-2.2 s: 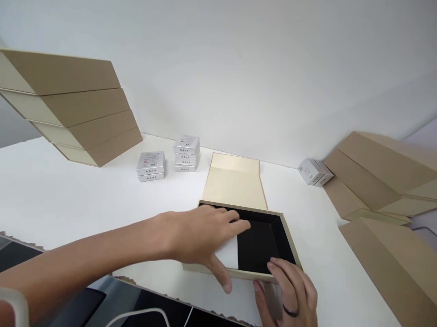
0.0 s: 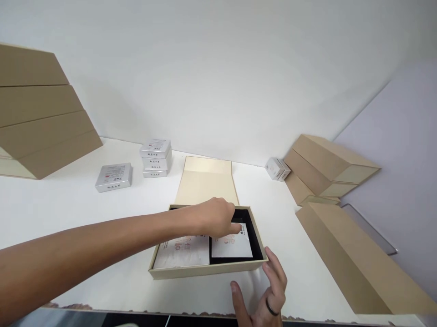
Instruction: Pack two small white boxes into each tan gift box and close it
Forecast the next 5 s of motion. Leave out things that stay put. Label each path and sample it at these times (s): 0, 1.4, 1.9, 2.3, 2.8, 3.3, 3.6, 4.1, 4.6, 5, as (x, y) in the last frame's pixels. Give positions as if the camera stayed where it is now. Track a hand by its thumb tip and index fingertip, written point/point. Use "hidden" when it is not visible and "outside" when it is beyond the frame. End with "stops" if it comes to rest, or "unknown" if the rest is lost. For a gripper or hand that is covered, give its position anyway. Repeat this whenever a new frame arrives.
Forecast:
small white box: (114, 177) (115, 170) (157, 189) (152, 205) (183, 188) (217, 218) (242, 242) stops
left hand: (243, 229)/(226, 227) (123, 176)/(96, 160) (159, 201)/(160, 175) (143, 226)/(148, 198) (178, 204)/(173, 184) unknown
right hand: (242, 277)/(263, 263) (231, 286)/(257, 265) unknown

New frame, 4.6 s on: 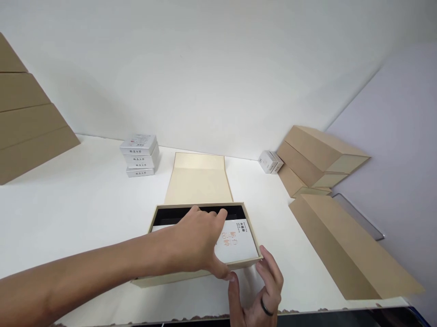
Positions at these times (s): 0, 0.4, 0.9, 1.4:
left hand: (226, 278)/(219, 238) (216, 279)/(215, 230) (202, 177)/(190, 171) (176, 155)/(170, 155)
right hand: (238, 271)/(257, 266) (238, 270)/(254, 263) (237, 269)/(255, 263) (245, 278)/(266, 267)

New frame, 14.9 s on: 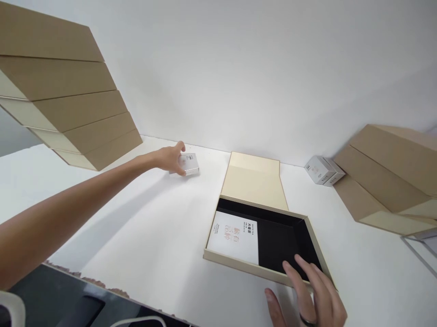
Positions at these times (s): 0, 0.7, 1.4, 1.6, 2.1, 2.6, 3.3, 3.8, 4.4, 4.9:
tan gift box: (264, 240) (263, 244) (263, 242) (263, 240) (259, 242) (260, 240) (257, 238) (257, 238) (257, 238) (252, 235)
small white box: (234, 237) (234, 237) (234, 237) (234, 237) (234, 237) (234, 237) (246, 244) (236, 241) (234, 237) (234, 237)
small white box: (188, 163) (284, 255) (284, 255) (284, 255) (284, 255) hidden hidden hidden hidden hidden
small white box: (190, 173) (190, 173) (185, 150) (180, 190) (212, 195) (293, 249) (277, 252) (278, 253) (279, 252) (299, 255)
left hand: (187, 175)/(184, 154) (300, 215)/(294, 186) (195, 166)/(181, 137) (176, 204)/(180, 178) (210, 220)/(205, 191) (277, 174)/(270, 167) (242, 279)/(256, 240) (236, 278)/(259, 243) (262, 193)/(251, 183) (240, 163)/(234, 158)
right hand: (271, 283)/(283, 267) (281, 287)/(308, 293) (278, 287)/(301, 300) (278, 288)/outside (280, 291)/(308, 291) (291, 300)/(324, 293) (277, 292)/(266, 250) (274, 280)/(271, 260) (273, 280)/(265, 253) (327, 313)/(332, 265)

